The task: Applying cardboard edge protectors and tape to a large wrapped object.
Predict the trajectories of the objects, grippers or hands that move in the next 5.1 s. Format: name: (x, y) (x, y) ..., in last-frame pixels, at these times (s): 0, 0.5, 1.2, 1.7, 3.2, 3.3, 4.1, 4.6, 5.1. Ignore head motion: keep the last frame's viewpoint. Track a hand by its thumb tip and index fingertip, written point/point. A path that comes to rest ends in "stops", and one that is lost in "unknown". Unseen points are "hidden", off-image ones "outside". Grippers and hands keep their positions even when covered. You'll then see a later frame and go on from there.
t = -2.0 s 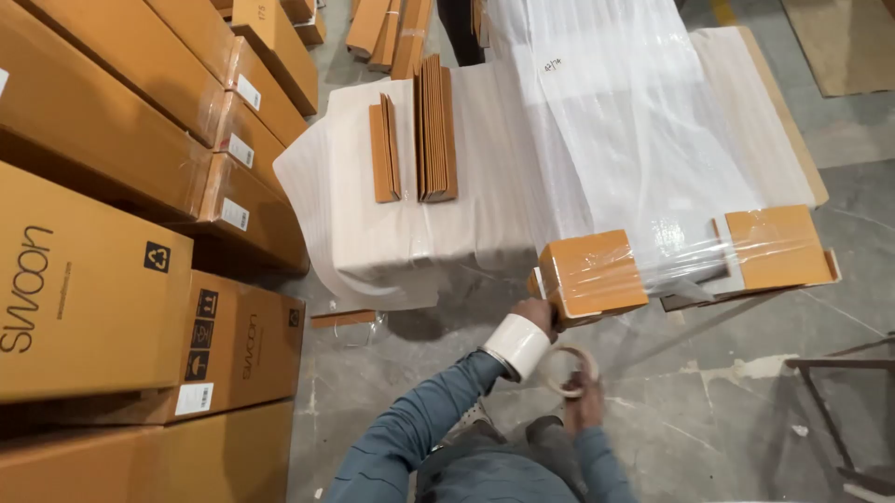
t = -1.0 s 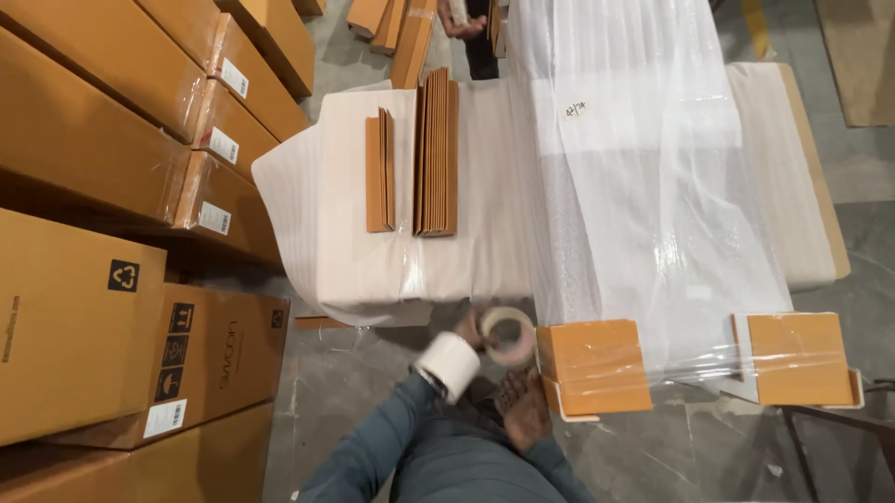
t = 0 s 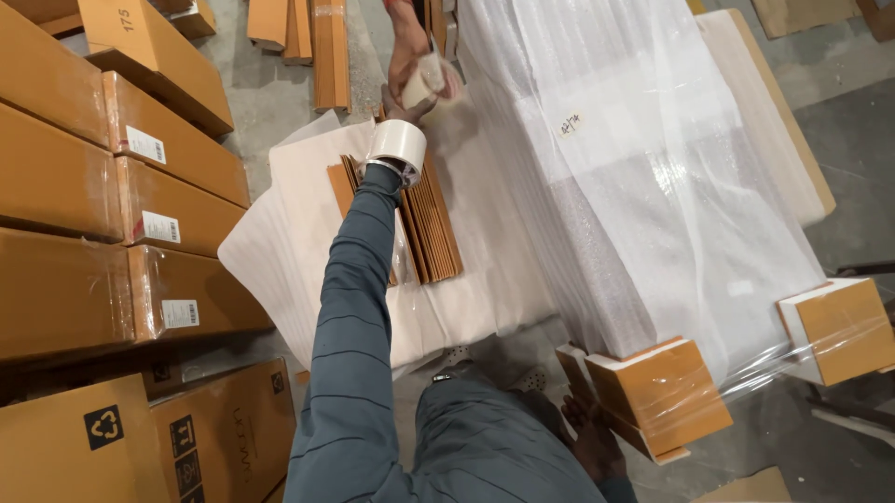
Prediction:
wide white tape roll: (397, 148) (393, 295) (412, 355) (407, 349) (558, 470) outside outside outside (500, 426)
short cardboard edge protector: hidden hidden (440, 200) (518, 186) (617, 172) stops
large foam-wrapped panel: (650, 175) (650, 175) (650, 175) (650, 175) (650, 175) (650, 175) (651, 162) (646, 182) (643, 191)
left hand: (434, 102)/(381, 84) (419, 239)/(410, 229) (448, 317)/(443, 283) (445, 307)/(438, 275) (583, 405)/(589, 370) (625, 479)/(641, 429) (684, 468)/(675, 390) (675, 447)/(656, 392) (517, 357)/(522, 354)
right hand: (594, 436)/(578, 418) (480, 325)/(478, 316) (454, 274)/(459, 270) (592, 305)/(569, 288) (746, 359)/(753, 345) (798, 350)/(806, 339) (784, 325)/(796, 316) (796, 329)/(808, 322) (640, 420)/(655, 397)

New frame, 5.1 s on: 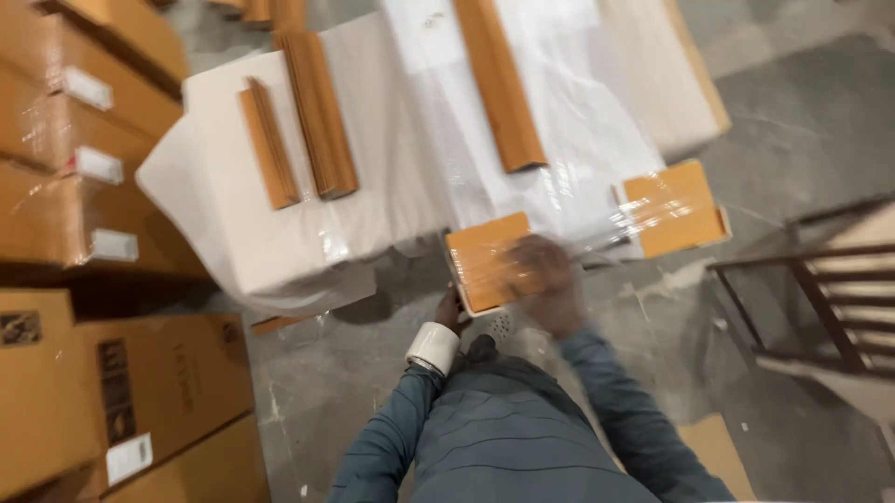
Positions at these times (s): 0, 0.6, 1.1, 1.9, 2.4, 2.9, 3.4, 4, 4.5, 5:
wide white tape roll: (434, 347) (439, 329) (375, 367) (656, 295) (667, 297) (663, 292) (654, 306) (650, 319) (654, 313) (607, 322)
long cardboard edge protector: hidden hidden hidden hidden hidden hidden hidden (654, 85) (636, 86) (586, 107)
left hand: (449, 280)/(459, 282) (458, 271)/(478, 266) (389, 285)/(394, 278) (742, 254)/(722, 196) (750, 256)/(738, 198) (750, 252)/(739, 193) (732, 236)/(715, 199) (693, 213)/(647, 196) (695, 202)/(663, 194) (636, 209)/(637, 198)
right hand: (502, 282)/(510, 255) (449, 304)/(454, 268) (650, 264)/(639, 264) (718, 229)/(672, 194) (687, 217)/(644, 205) (669, 220)/(638, 211) (659, 246)/(655, 244) (709, 192)/(699, 193) (742, 178)/(733, 175) (758, 207)/(752, 187)

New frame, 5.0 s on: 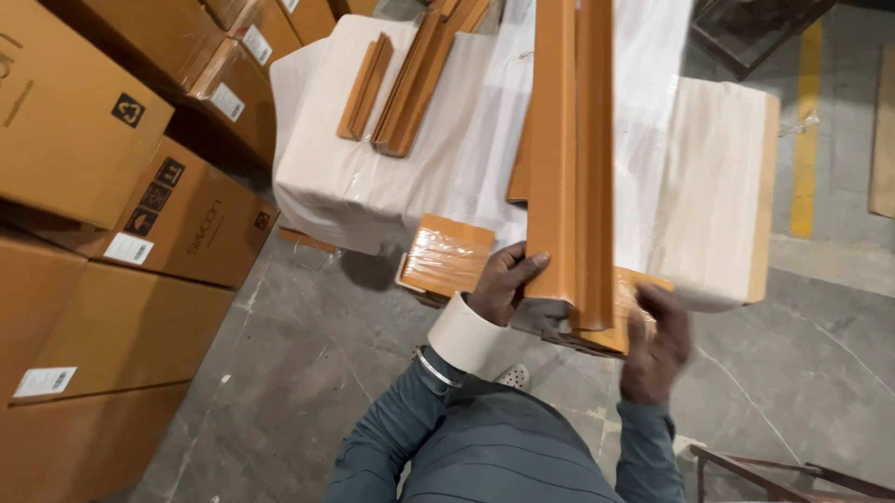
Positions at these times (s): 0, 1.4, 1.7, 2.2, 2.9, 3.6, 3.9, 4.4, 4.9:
wide white tape roll: (466, 334) (367, 305) (377, 310) (364, 319) (389, 330) (566, 351) (581, 357) (581, 366) (588, 366)
long cardboard edge protector: (552, 147) (442, 153) (454, 145) (443, 127) (473, 116) (489, 127) stops
long cardboard edge protector: (596, 161) (552, 170) (552, 170) (552, 170) (638, 149) (677, 176) (688, 187) (709, 195) (724, 174)
left hand: (543, 254)/(558, 251) (398, 226)/(410, 257) (391, 231)/(416, 246) (427, 249)/(415, 216) (435, 245)/(423, 226) (669, 300)/(629, 238) (678, 305)/(643, 238) (679, 314)/(653, 247) (681, 311)/(663, 248)
right hand: (636, 307)/(648, 290) (411, 239)/(436, 196) (416, 240)/(419, 201) (466, 247)/(488, 210) (651, 282)/(612, 252) (703, 320)/(711, 299) (649, 360)/(676, 321) (640, 357)/(676, 326) (633, 352)/(664, 326)

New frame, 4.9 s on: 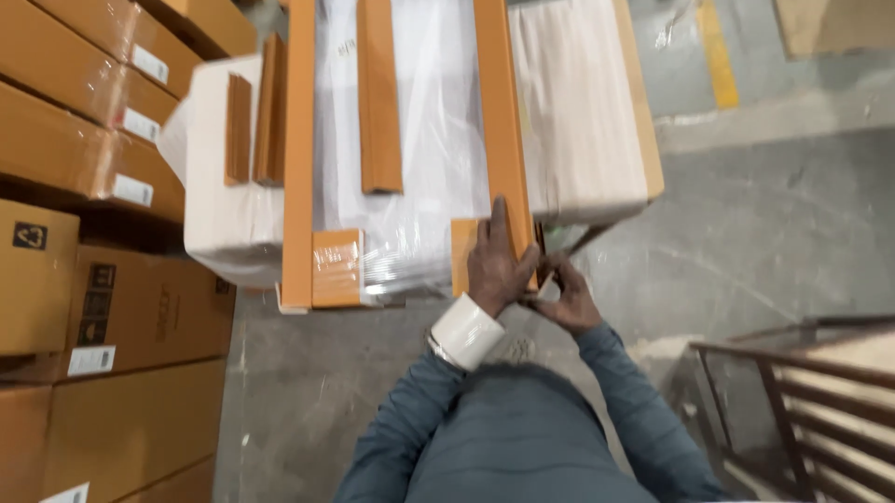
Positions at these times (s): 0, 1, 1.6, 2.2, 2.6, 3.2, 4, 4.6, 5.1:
wide white tape roll: (466, 333) (464, 325) (467, 325) (470, 318) (430, 308) (360, 282) (348, 281) (242, 387) (288, 335)
short cardboard edge protector: (379, 91) (379, 91) (379, 91) (379, 91) (379, 91) (386, 91) (421, 102) (456, 283) (471, 311)
long cardboard edge protector: (299, 140) (299, 140) (299, 140) (299, 140) (299, 140) (299, 140) (299, 140) (299, 140) (298, 182)
long cardboard edge protector: (502, 119) (515, 142) (509, 143) (506, 148) (507, 139) (502, 127) (482, 130) (414, 151) (414, 151)
left hand: (533, 251)/(493, 201) (556, 248)/(518, 188) (536, 249)/(518, 194) (542, 243)/(543, 204) (510, 225)/(493, 193) (403, 187)/(361, 161) (387, 193)/(362, 171) (322, 338)/(333, 291) (333, 240)/(303, 222)
right hand: (519, 302)/(537, 269) (517, 305)/(543, 246) (515, 302)/(533, 267) (514, 303)/(536, 258) (568, 288)/(577, 261) (509, 268)/(530, 243) (506, 273)/(530, 246) (442, 311)/(425, 271) (431, 332)/(422, 291)

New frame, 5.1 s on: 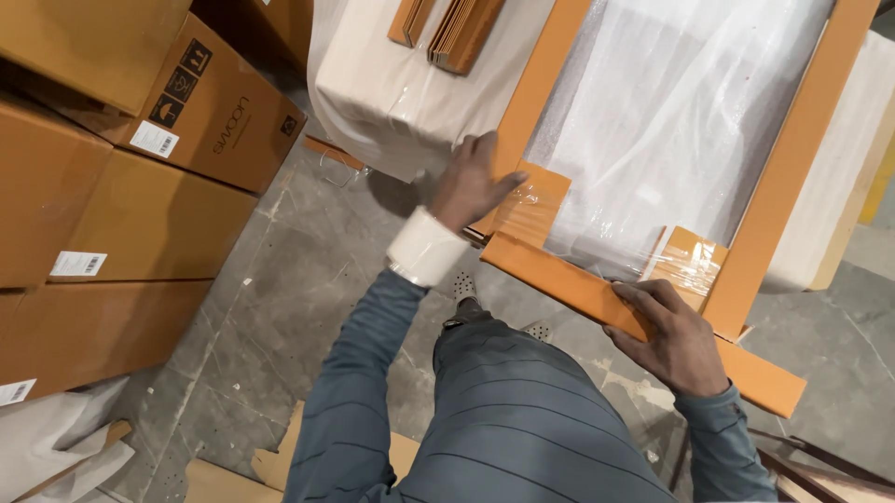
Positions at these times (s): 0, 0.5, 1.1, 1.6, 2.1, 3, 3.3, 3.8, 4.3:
wide white tape roll: (427, 247) (430, 232) (435, 321) (421, 322) (441, 212) (446, 177) (425, 193) (583, 260) (594, 249)
short cardboard edge protector: (640, 323) (639, 323) (724, 267) (618, 289) (638, 317) (600, 283) (594, 271) (613, 285) (611, 287)
long cardboard edge protector: (534, 91) (538, 87) (525, 113) (525, 113) (532, 65) (544, 71) (532, 66) (632, 44) (632, 44)
long cardboard edge protector: (793, 161) (793, 161) (793, 161) (793, 161) (793, 161) (793, 161) (793, 161) (852, 191) (894, 208)
left hand: (526, 173)/(496, 134) (524, 159)/(494, 139) (567, 274)/(580, 226) (535, 305)/(559, 254) (541, 161)/(507, 116) (530, 123)/(506, 92) (518, 130)/(486, 77) (745, 277)/(744, 232) (739, 264)/(762, 227)
right hand: (608, 331)/(618, 285) (612, 333)/(622, 286) (650, 313)/(682, 275) (610, 344)/(639, 310) (598, 340)/(615, 282) (563, 297)/(573, 250) (581, 305)/(615, 269) (713, 339)/(751, 329) (692, 342)/(743, 335)

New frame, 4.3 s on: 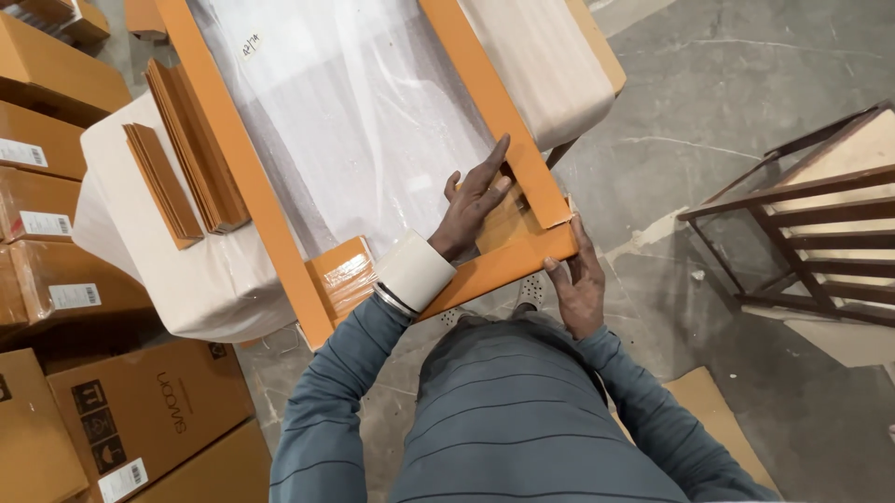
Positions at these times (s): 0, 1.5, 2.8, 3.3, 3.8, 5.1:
wide white tape roll: (415, 272) (371, 413) (373, 403) (383, 394) (385, 389) (390, 272)
short cardboard edge protector: (454, 284) (403, 305) (398, 326) (404, 334) (386, 365) (300, 502)
long cardboard edge protector: (240, 154) (218, 160) (184, 101) (208, 129) (216, 140) (199, 162)
long cardboard edge protector: (492, 101) (374, 69) (284, 27) (268, 81) (212, 207) (212, 207)
left hand: (507, 185)/(501, 140) (300, 348)/(299, 325) (295, 336)/(304, 322) (308, 328)/(316, 317) (309, 326)/(318, 323) (401, 189)/(409, 174)
right hand: (544, 260)/(574, 216) (565, 203)/(560, 181) (552, 201)/(547, 179) (541, 212)/(552, 175) (541, 189)/(506, 160) (423, 305)/(419, 245)

